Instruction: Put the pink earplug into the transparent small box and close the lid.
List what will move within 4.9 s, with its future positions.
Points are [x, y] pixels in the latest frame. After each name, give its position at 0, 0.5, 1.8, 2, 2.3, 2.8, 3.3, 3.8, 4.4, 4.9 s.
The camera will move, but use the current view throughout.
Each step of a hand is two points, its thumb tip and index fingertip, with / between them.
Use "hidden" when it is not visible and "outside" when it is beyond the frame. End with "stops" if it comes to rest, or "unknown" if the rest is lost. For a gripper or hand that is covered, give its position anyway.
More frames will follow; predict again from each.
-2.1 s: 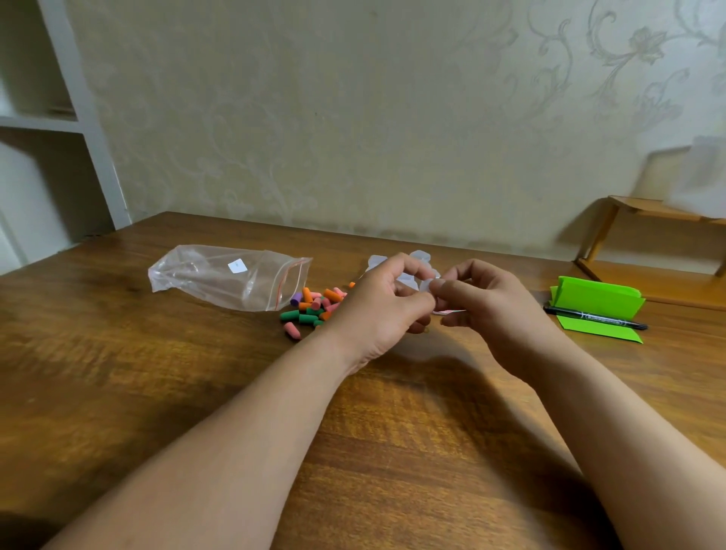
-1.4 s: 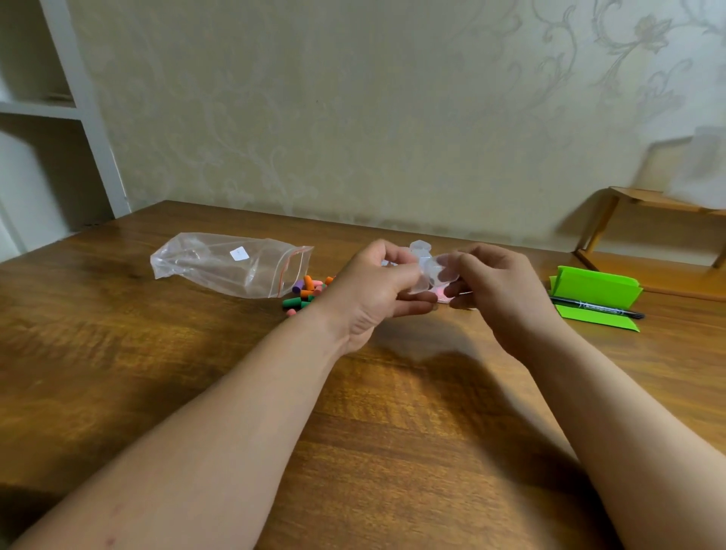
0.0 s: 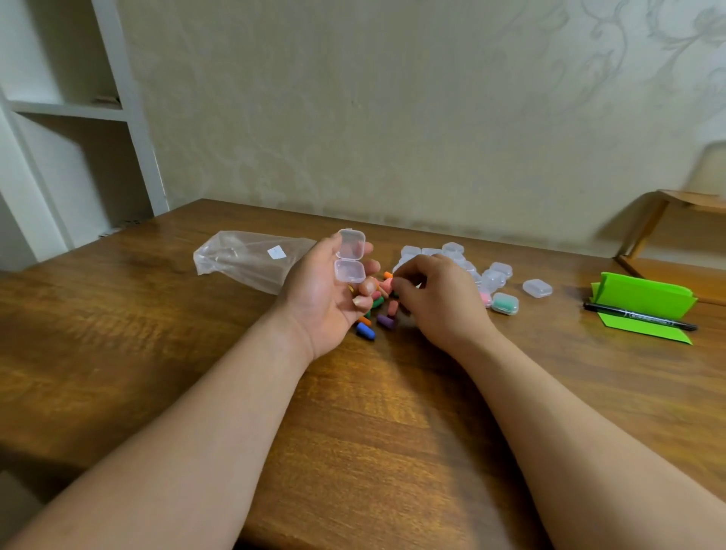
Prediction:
small transparent box: [351, 259] [363, 268] [322, 254] [325, 256] [338, 260] [366, 269] [366, 272] [370, 273] [379, 278] [377, 281]
pink earplug: [388, 286] [404, 251] [328, 271] [331, 272] [340, 277] [366, 284] [367, 286] [369, 287] hidden hidden
pink earplug: hidden hidden hidden hidden [391, 296] [369, 271] [366, 277] [371, 277] hidden hidden
left hand: [349, 242]/[373, 254] [358, 250]/[385, 263] [314, 239]/[344, 244] [318, 240]/[346, 246] [331, 245]/[360, 254] [360, 243]/[385, 264] [357, 245]/[390, 268] [355, 238]/[397, 263] [383, 275]/[395, 265] [385, 280]/[388, 258]
right hand: [399, 278]/[395, 276] [409, 246]/[403, 251] [393, 299]/[394, 292] [383, 305]/[384, 300] [397, 297]/[397, 285] [378, 275]/[371, 268] [375, 274]/[365, 272] [403, 248]/[378, 245] [379, 288]/[381, 257] [370, 293]/[376, 253]

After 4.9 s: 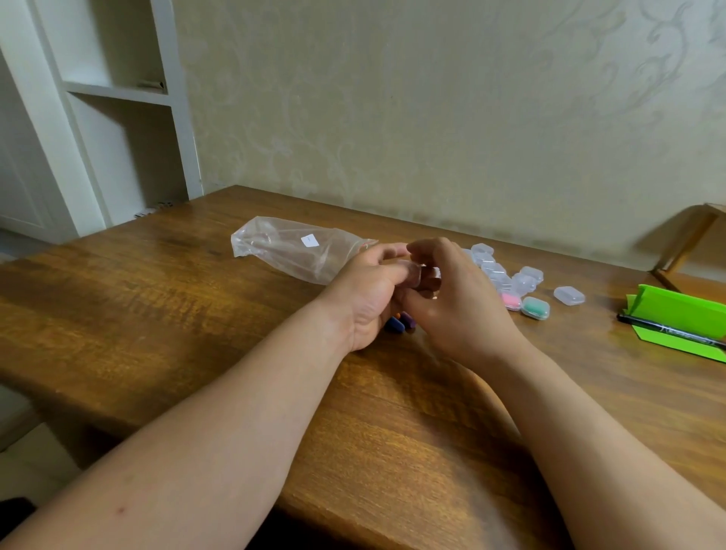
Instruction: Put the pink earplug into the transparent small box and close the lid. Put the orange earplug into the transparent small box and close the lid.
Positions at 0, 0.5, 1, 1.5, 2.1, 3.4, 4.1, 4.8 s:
small transparent box: [411, 274] [421, 278] [563, 297] [551, 313] stops
small transparent box: [569, 296] [569, 296] [569, 296] [569, 296] hidden [460, 283] [459, 290] [460, 312]
pink earplug: hidden hidden [569, 300] [555, 315] stops
pink earplug: hidden hidden [570, 294] [556, 310] stops
left hand: [418, 274]/[421, 254] [424, 260]/[427, 249] [463, 246]/[478, 237] [451, 244]/[462, 235] [448, 218]/[468, 226] [457, 291]/[464, 265] [461, 298]/[471, 276] [461, 337]/[481, 303]
right hand: [403, 286]/[411, 247] [416, 276]/[413, 258] [556, 300]/[558, 292] [549, 306]/[554, 286] [558, 296]/[557, 284] [470, 275]/[469, 279] [466, 287]/[469, 290] [479, 272]/[462, 283]

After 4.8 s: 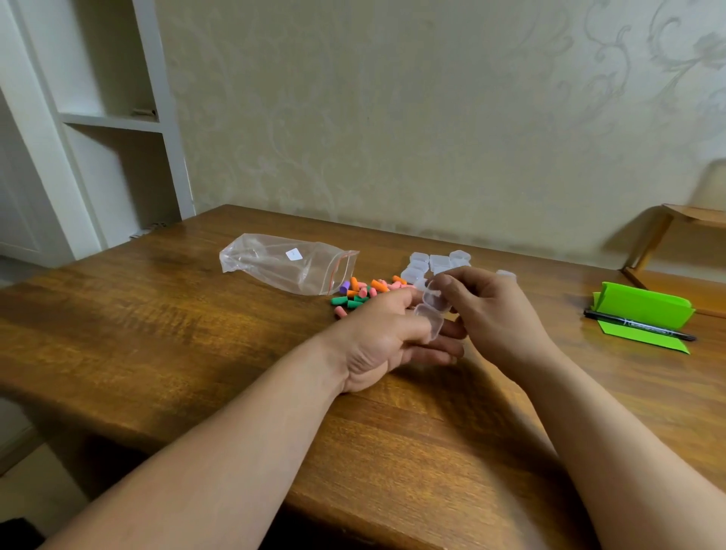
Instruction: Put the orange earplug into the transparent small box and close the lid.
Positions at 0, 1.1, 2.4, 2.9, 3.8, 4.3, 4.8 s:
small transparent box: [430, 314] [326, 260] [357, 268] [363, 275] [339, 258] [343, 258] [345, 261]
orange earplug: hidden hidden [398, 272] [360, 287] [343, 276] [347, 275] [348, 280]
orange earplug: hidden [369, 318] [369, 318] [369, 318] [369, 318] [365, 316] [387, 289]
left hand: [431, 337]/[449, 305] [317, 234]/[348, 253] [341, 244]/[375, 256] [350, 243]/[388, 266] [325, 232]/[360, 247] [328, 233]/[364, 249] [330, 236]/[365, 253]
right hand: [445, 277]/[431, 287] [397, 293]/[384, 286] [403, 274]/[405, 265] [369, 285]/[364, 282] [377, 299]/[379, 303] [374, 311]/[374, 314] [396, 290]/[394, 297]

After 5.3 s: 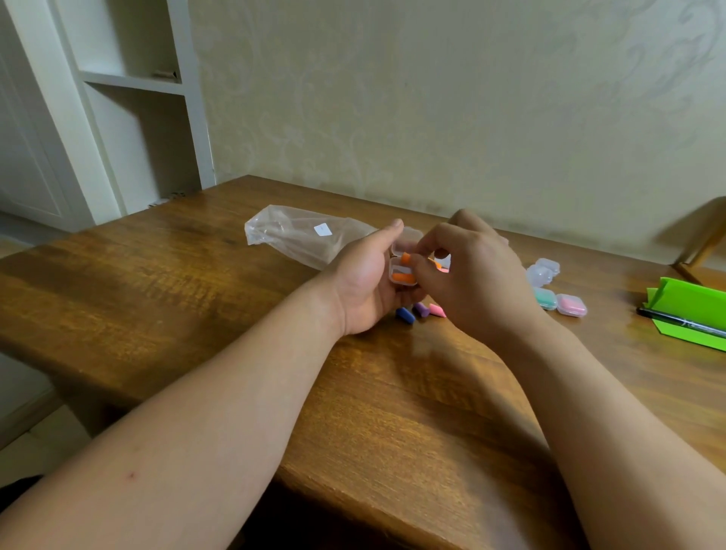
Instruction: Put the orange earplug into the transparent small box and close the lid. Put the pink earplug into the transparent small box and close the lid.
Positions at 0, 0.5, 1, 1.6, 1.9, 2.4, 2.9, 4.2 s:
small transparent box: [403, 261] [403, 264] [408, 260] [411, 264] [409, 264] [436, 259] [495, 286] [488, 304]
orange earplug: [403, 278] [401, 282] [404, 279] [408, 268] [428, 273] [461, 281] [492, 289] hidden
orange earplug: [407, 260] [402, 271] [407, 270] [410, 262] [431, 267] [464, 275] [495, 283] hidden
left hand: [395, 223]/[428, 251] [404, 229]/[435, 251] [401, 220]/[432, 252] [409, 246]/[436, 253] [414, 266]/[427, 251] [424, 246]/[443, 254] [406, 229]/[416, 237] [380, 202]/[408, 223]
right hand: [418, 254]/[418, 255] [410, 270]/[414, 268] [449, 233]/[435, 230] [407, 271]/[417, 249] [407, 282]/[418, 236] [431, 260]/[435, 243] [482, 285]/[489, 273] [462, 271]/[459, 262]

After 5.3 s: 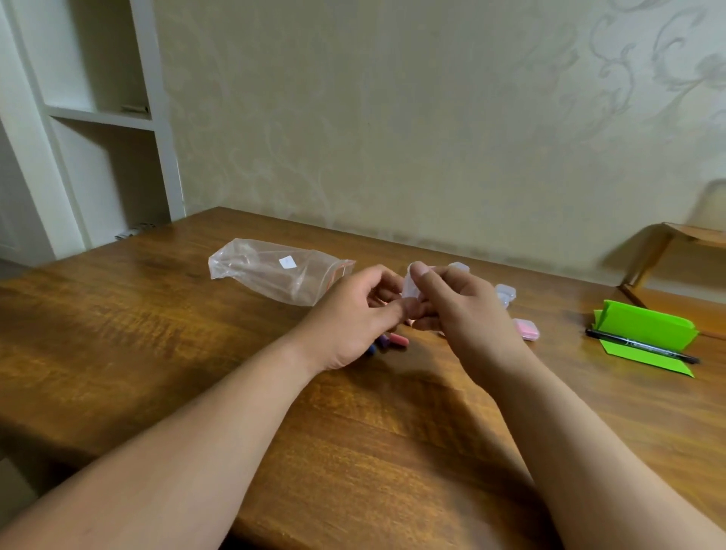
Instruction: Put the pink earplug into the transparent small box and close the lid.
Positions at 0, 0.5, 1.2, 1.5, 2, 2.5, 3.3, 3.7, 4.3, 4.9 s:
small transparent box: [413, 284] [406, 285] [405, 283] [401, 290] [398, 294] [397, 295] [390, 299] [339, 267] [348, 275] [364, 286]
pink earplug: [398, 339] [398, 339] [398, 339] [398, 339] [398, 339] [398, 339] [398, 339] [398, 339] [397, 338] [363, 301]
left hand: [415, 299]/[410, 292] [403, 298]/[397, 298] [403, 298]/[402, 279] [401, 301]/[405, 282] [401, 299]/[402, 284] [402, 297]/[401, 286] [399, 316]/[412, 303] [325, 244]/[361, 259] [338, 251]/[371, 266] [356, 260]/[398, 279]
right hand: [419, 266]/[409, 287] [412, 272]/[396, 299] [421, 266]/[415, 271] [407, 279]/[408, 287] [402, 283]/[405, 290] [400, 287]/[404, 291] [405, 272]/[393, 277] [418, 257]/[410, 265] [397, 335]/[401, 339] [369, 300]/[368, 299]

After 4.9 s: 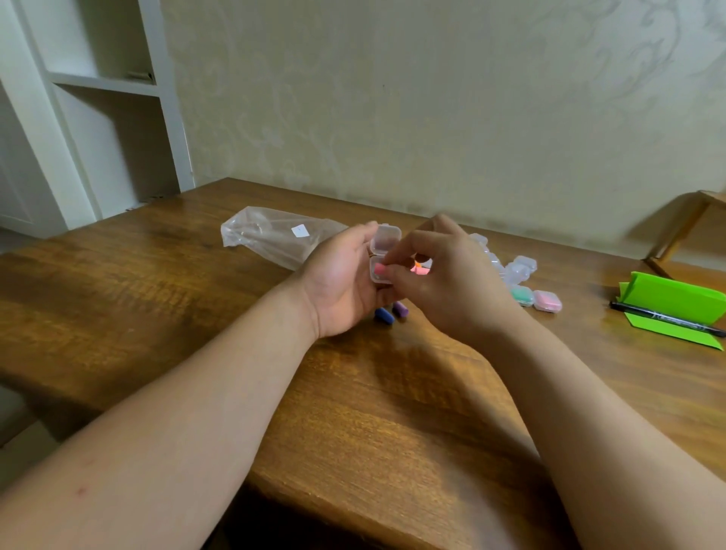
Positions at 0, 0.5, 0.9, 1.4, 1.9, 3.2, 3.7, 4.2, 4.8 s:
small transparent box: [383, 254] [373, 242] [322, 220] [338, 223] [381, 249] [390, 257] [374, 263] [391, 256] [391, 253]
pink earplug: [382, 270] [376, 263] [325, 242] [340, 246] [383, 270] [388, 278] [373, 268] hidden hidden
pink earplug: [356, 300] [356, 300] [356, 300] [381, 270] [409, 237] [391, 270] [376, 261] hidden hidden
left hand: [375, 227]/[419, 247] [363, 212]/[401, 233] [313, 199]/[347, 209] [331, 202]/[364, 215] [370, 223]/[404, 241] [377, 217]/[420, 249] [352, 198]/[397, 238] [401, 252]/[410, 254] [399, 251]/[416, 251]
right hand: [389, 269]/[388, 267] [404, 244]/[396, 237] [361, 281]/[366, 277] [365, 276]/[371, 278] [419, 239]/[417, 238] [421, 229]/[417, 228] [375, 265]/[379, 261] [388, 272]/[407, 219] [391, 265]/[394, 240]

